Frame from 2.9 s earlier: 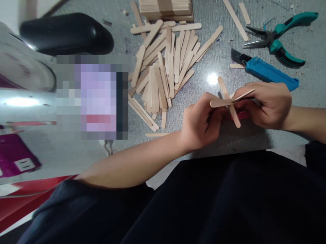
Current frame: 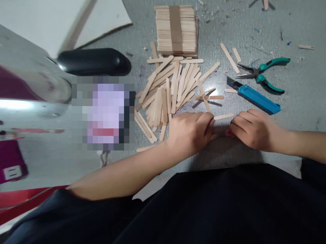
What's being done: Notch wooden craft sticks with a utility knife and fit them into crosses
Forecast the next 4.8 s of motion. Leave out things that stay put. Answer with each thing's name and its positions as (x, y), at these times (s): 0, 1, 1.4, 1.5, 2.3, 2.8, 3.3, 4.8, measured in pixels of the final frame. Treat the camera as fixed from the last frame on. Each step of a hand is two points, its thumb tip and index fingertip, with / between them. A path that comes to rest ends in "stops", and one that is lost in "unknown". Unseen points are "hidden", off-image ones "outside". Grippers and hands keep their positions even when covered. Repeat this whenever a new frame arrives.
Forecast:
short wooden craft stick: (222, 117) (227, 112) (223, 117) (222, 119) (218, 121) (218, 122) stops
pink utility knife: (230, 133) (246, 106) (253, 105) (249, 110) (237, 124) (236, 126) (234, 126) (232, 126)
left hand: (213, 121)/(208, 124) (227, 125)/(222, 124) (216, 122)/(218, 127) (214, 123)/(218, 128) (208, 122)/(214, 124) (207, 122)/(213, 124) (206, 122)/(213, 124) (206, 122)/(210, 126)
right hand: (228, 130)/(236, 131) (234, 118)/(238, 114) (244, 114)/(243, 111) (241, 115)/(242, 115) (234, 122)/(241, 125) (235, 121)/(242, 126) (236, 120)/(242, 124) (241, 118)/(243, 125)

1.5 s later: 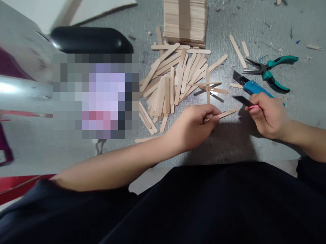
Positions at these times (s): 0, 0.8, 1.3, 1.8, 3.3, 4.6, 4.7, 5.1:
short wooden craft stick: (226, 114) (221, 116) (221, 117) (220, 118) (220, 119) stops
pink utility knife: (253, 107) (240, 120) (238, 122) (236, 122) (234, 122) hidden hidden hidden
left hand: (218, 118)/(221, 123) (211, 116)/(217, 119) (210, 116)/(216, 120) (209, 117)/(215, 119) (209, 117)/(213, 121) (210, 118)/(204, 128) stops
right hand: (246, 111)/(246, 112) (238, 118)/(243, 122) (238, 118)/(244, 123) (239, 117)/(244, 121) (244, 115)/(245, 122) (249, 116)/(247, 126) stops

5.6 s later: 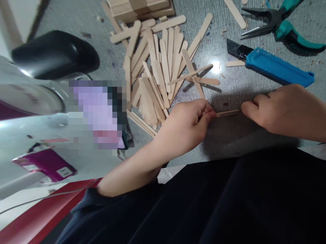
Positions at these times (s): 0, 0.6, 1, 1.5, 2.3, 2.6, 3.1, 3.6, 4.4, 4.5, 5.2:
pink utility knife: hidden (246, 108) (252, 97) (247, 105) (245, 107) (242, 107) (241, 108) (241, 107) (240, 106) (240, 106) (238, 109)
blue utility knife: (271, 65) (271, 65) (274, 67) (274, 71) stops
left hand: (211, 112)/(208, 123) (213, 111)/(211, 122) (210, 110)/(209, 122) (212, 109)/(210, 122) (209, 111)/(213, 119) (210, 107)/(213, 117) (219, 112)/(214, 121) (216, 113)/(212, 126) (214, 113)/(211, 125) (215, 113)/(211, 124) (214, 113)/(209, 129)
right hand: (266, 102)/(259, 112) (253, 107)/(259, 106) (250, 105)/(262, 103) (248, 106)/(255, 109) (254, 103)/(257, 109) stops

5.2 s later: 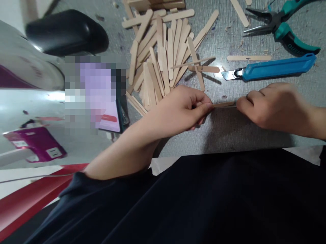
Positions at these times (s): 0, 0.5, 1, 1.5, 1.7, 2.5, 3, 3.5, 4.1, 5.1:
short wooden craft stick: (223, 105) (221, 108) (221, 108) (222, 109) (221, 109) (220, 106) (218, 96) (206, 90) (209, 95) (209, 94)
pink utility knife: (236, 106) hidden hidden hidden hidden (237, 104) (238, 99) (237, 104) (234, 107) hidden
left hand: (211, 106)/(205, 120) (210, 111)/(202, 125) (212, 113)/(205, 125) (213, 114)/(205, 125) (212, 113)/(205, 125) (211, 111)/(206, 122) (212, 104)/(209, 114) (216, 105)/(211, 97) (219, 113)/(215, 86) (220, 108)/(214, 95)
right hand: (251, 99)/(253, 107) (254, 97)/(250, 108) (257, 98)/(249, 109) (256, 98)/(244, 107) (255, 99)/(243, 107) (259, 97)/(246, 104) (245, 101)/(251, 104) (240, 105)/(245, 109) (242, 106)/(244, 109) (246, 101)/(242, 108)

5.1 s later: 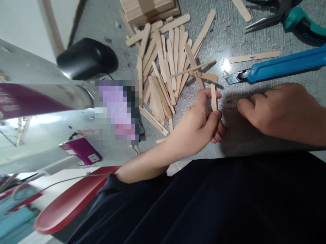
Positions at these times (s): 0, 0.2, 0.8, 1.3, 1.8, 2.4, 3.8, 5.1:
right hand: (254, 103)/(251, 109) (257, 101)/(251, 108) (260, 101)/(253, 110) (247, 103)/(249, 105) (242, 104)/(248, 103) (243, 103)/(249, 105) (257, 100)/(251, 108) (249, 105)/(256, 105)

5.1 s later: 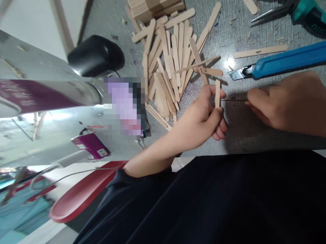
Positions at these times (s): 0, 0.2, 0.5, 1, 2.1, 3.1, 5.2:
short wooden craft stick: (218, 95) (218, 95) (218, 95) (218, 96) (218, 97) (215, 89) (208, 78)
pink utility knife: (246, 102) (244, 103) (242, 105) (242, 104) (242, 105) (258, 86) hidden
left hand: (230, 113)/(226, 97) (231, 112)/(226, 97) (229, 113)/(226, 99) (226, 113)/(226, 101) (228, 112)/(223, 103) (227, 107)/(223, 91) (220, 91)/(220, 79)
right hand: (253, 101)/(260, 102) (250, 101)/(258, 104) (254, 97)/(256, 107) (256, 98)/(257, 111) (262, 98)/(259, 110) (254, 89)/(270, 89) unknown

